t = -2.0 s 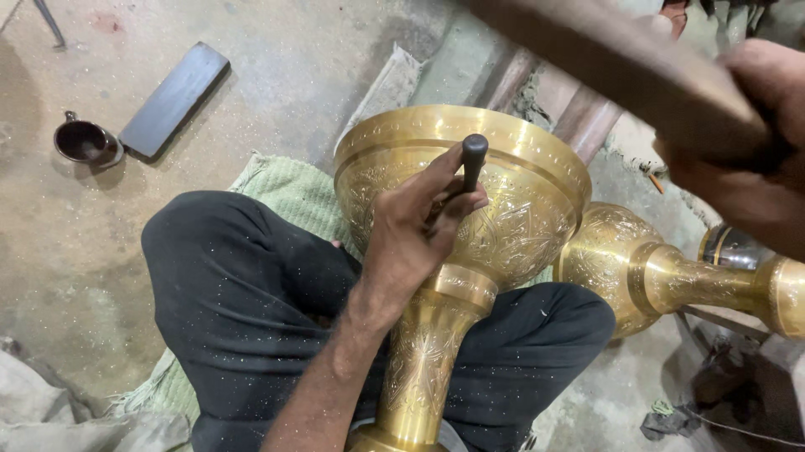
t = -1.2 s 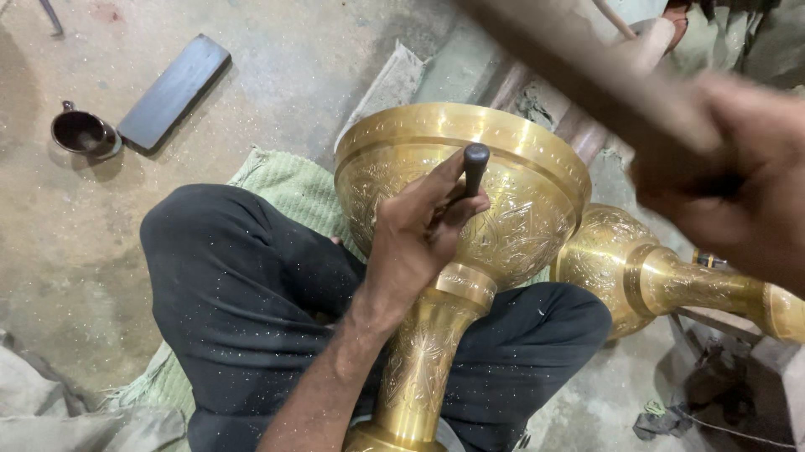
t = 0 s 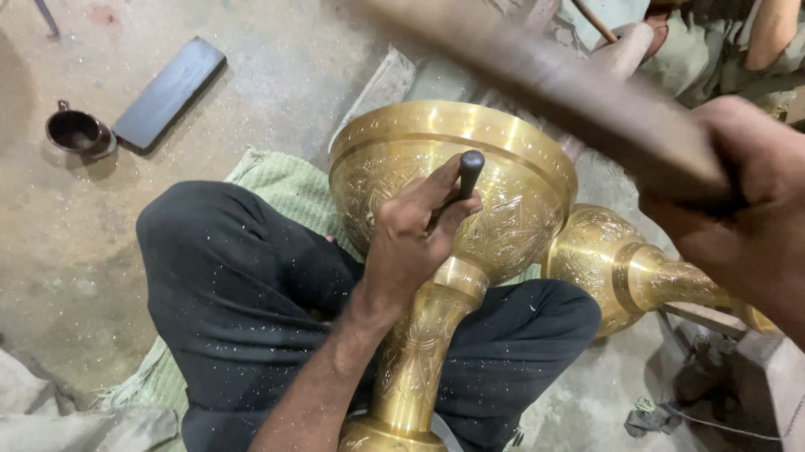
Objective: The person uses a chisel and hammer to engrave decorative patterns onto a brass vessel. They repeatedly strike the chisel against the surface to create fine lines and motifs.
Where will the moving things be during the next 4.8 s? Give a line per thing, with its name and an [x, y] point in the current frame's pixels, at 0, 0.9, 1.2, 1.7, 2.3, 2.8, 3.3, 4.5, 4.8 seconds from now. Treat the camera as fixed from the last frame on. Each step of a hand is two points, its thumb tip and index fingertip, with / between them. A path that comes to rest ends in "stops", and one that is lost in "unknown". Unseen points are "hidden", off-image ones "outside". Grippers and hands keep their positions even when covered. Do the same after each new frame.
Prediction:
dark metal chisel: [467, 183] [477, 191] [483, 194] [489, 202] [496, 208] [503, 213] [518, 223] stops
flat wooden mallet stick: [553, 90] [537, 165] [543, 159] [538, 171] [643, 153] [651, 188] [629, 200] [589, 210] [596, 197]
left hand: [484, 191]/[478, 140] [504, 189]/[500, 151] [506, 189]/[502, 146] [513, 209]/[512, 156] [529, 216]/[534, 161] [532, 220]/[555, 171] [532, 234]/[579, 201] [536, 231]/[588, 196] [533, 226]/[568, 193]
right hand: [629, 193]/[652, 165] [650, 232]/[670, 208] [661, 232]/[678, 198] [662, 255]/[679, 224] [667, 246]/[695, 222] [664, 264]/[700, 253] [658, 286]/[692, 277] [668, 291]/[684, 275] [695, 276]/[708, 263]

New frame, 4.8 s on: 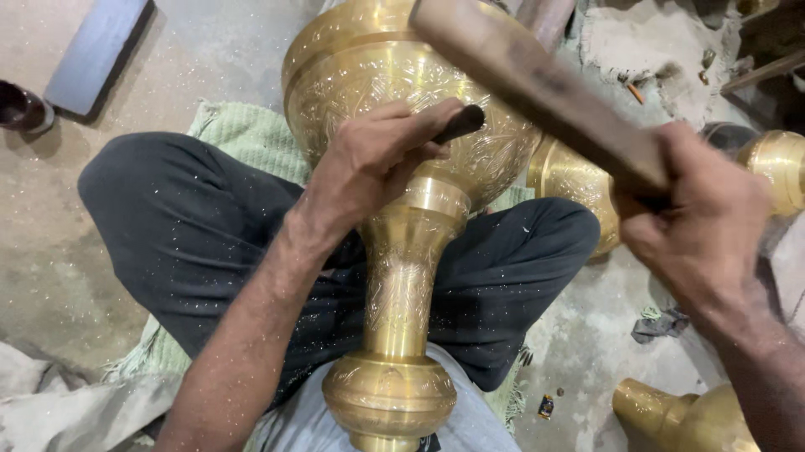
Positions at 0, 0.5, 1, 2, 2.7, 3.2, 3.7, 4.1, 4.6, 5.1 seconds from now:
dark metal chisel: [445, 132] [407, 147] [317, 46] [486, 110] [485, 103] [482, 111] [478, 116] [473, 120] stops
flat wooden mallet stick: [543, 98] [431, 102] [637, 33] [745, 90] [595, 50] [567, 65] [556, 68] [707, 71] [705, 72] [709, 78]
left hand: [465, 132]/[488, 86] [440, 139]/[436, 114] [350, 55]/[331, 12] [491, 124]/[525, 71] [490, 117]/[511, 62] [492, 127]/[509, 72] [490, 133]/[508, 78] [485, 137]/[501, 79] [484, 135]/[503, 77] [475, 138]/[496, 85]
right hand: [648, 165]/[658, 147] [619, 126]/[623, 103] [635, 128]/[667, 110] [680, 138]/[694, 147] [660, 135]/[669, 120] [647, 154]/[653, 133] [641, 140]/[657, 129] [632, 156]/[644, 133] [616, 152]/[633, 119] [621, 155]/[622, 135]

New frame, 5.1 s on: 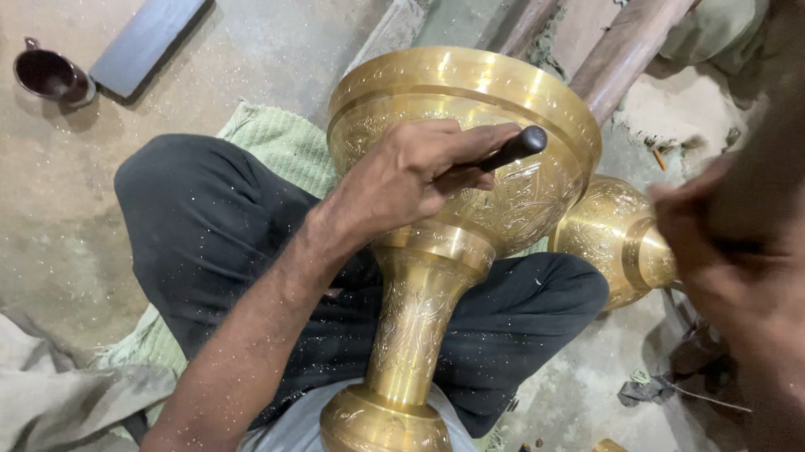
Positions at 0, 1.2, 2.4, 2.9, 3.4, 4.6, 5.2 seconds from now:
dark metal chisel: [498, 157] [466, 166] [426, 194] [421, 210] [419, 219] [458, 190] [479, 210]
flat wooden mallet stick: [767, 157] [592, 88] [479, 140] [464, 162] [426, 150] [489, 125] [528, 182]
left hand: [497, 174]/[531, 122] [485, 181]/[502, 128] [464, 185]/[459, 170] [461, 190]/[451, 178] [457, 192]/[450, 183] [490, 186]/[499, 169] [515, 205]/[538, 187]
right hand: [653, 221]/[656, 199] [654, 189]/[692, 158] [640, 189]/[637, 160] [626, 199]/[618, 171] [604, 175]/[603, 151] [642, 221]/[675, 202] [644, 256]/[658, 242]

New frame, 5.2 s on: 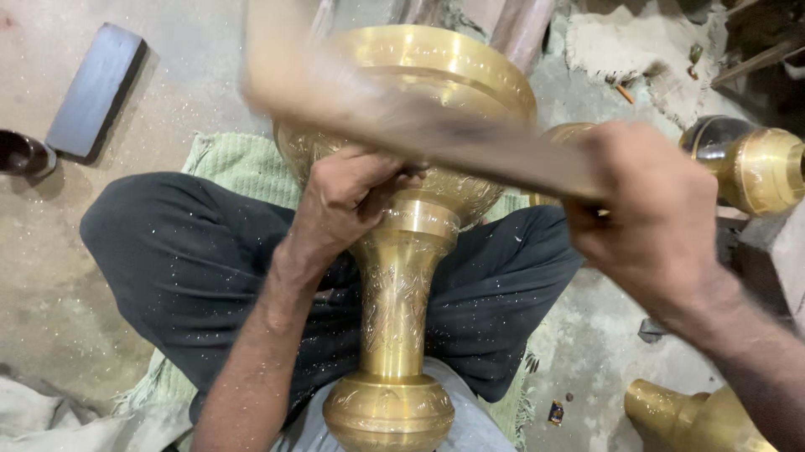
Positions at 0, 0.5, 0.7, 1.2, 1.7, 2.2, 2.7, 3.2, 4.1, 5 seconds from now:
dark metal chisel: [405, 169] [313, 100] [180, 136] [282, 285] [326, 323] [305, 317] [330, 322] [301, 322] [307, 323] [284, 263]
flat wooden mallet stick: [428, 126] [621, 134] [536, 265] [460, 348] stops
large engraved brass vessel: [401, 208] [401, 208] [401, 208] [401, 208] [415, 220] [411, 212] [414, 225] [403, 216] [397, 221] [377, 222]
left hand: [441, 157]/[453, 132] [348, 108]/[350, 82] [216, 147]/[187, 113] [298, 289]/[283, 266] [343, 318]/[324, 290] [316, 304]/[293, 284] [352, 312]/[330, 281] [312, 307]/[287, 285] [326, 315]/[301, 290] [299, 264]/[289, 242]
right hand: [589, 178]/[594, 159] [575, 226]/[594, 222] [518, 313]/[529, 306] [495, 296]/[476, 287] [486, 180]/[468, 161] [535, 157]/[503, 145] [545, 157]/[518, 143] [533, 145]/[503, 139] [531, 140]/[503, 134] [468, 343]/[458, 321]

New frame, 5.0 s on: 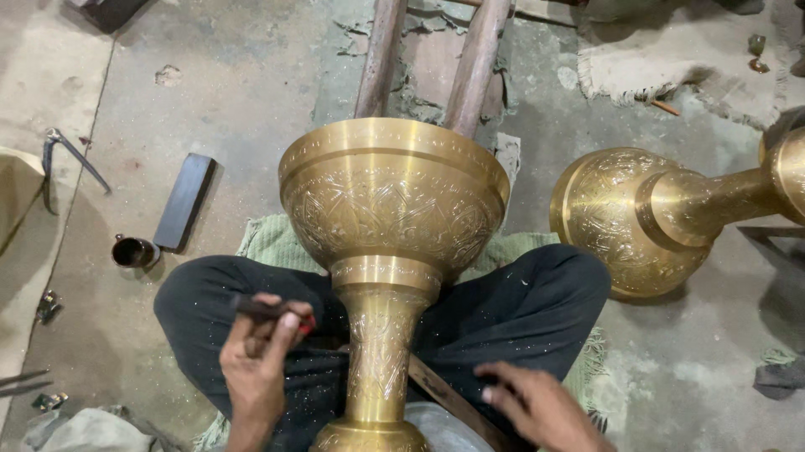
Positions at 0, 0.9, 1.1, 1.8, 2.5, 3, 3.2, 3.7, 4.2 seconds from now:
dark metal chisel: [277, 314] [457, 182] [462, 183] [464, 190] stops
flat wooden mallet stick: [455, 404] [584, 319] [583, 272] [623, 157] [603, 154] [605, 182] [609, 187] [531, 190] [579, 172]
left hand: [290, 314]/[282, 295] [445, 195]/[469, 159] [451, 203]/[475, 163] [452, 209]/[481, 172] [449, 206]/[474, 174] [446, 209]/[472, 172] [445, 205]/[472, 171] [445, 200]/[471, 173] [441, 197]/[466, 177]
right hand: [486, 394]/[478, 368] [576, 396]/[582, 355] [575, 361]/[592, 326] [593, 270]/[606, 253] [556, 263]/[566, 252] [561, 247]/[579, 239] [586, 244]/[603, 230] [564, 281]/[567, 261] [558, 266]/[572, 258]

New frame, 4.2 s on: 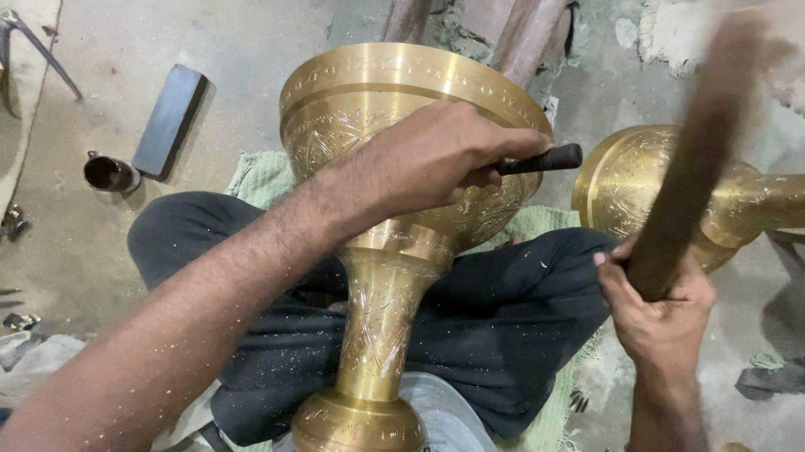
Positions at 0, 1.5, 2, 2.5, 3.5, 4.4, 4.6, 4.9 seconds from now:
dark metal chisel: [528, 163] [511, 169] [505, 171] [497, 171] [478, 169] [444, 168] [441, 169] [432, 178]
flat wooden mallet stick: [694, 161] [610, 173] [596, 158] [586, 158] [566, 149] [615, 165] [627, 167] [577, 160]
left hand: [502, 166]/[540, 146] [491, 172]/[530, 142] [481, 179]/[522, 147] [478, 177]/[518, 150] [457, 188]/[493, 148] [441, 192]/[451, 147] [441, 195]/[445, 147] [441, 195]/[431, 154]
right hand: [611, 259]/[629, 251] [567, 266]/[581, 258] [565, 261]/[588, 244] [563, 262]/[581, 251] [587, 253]/[606, 250] [590, 246]/[624, 223] [603, 232]/[640, 214] [584, 246]/[618, 230]

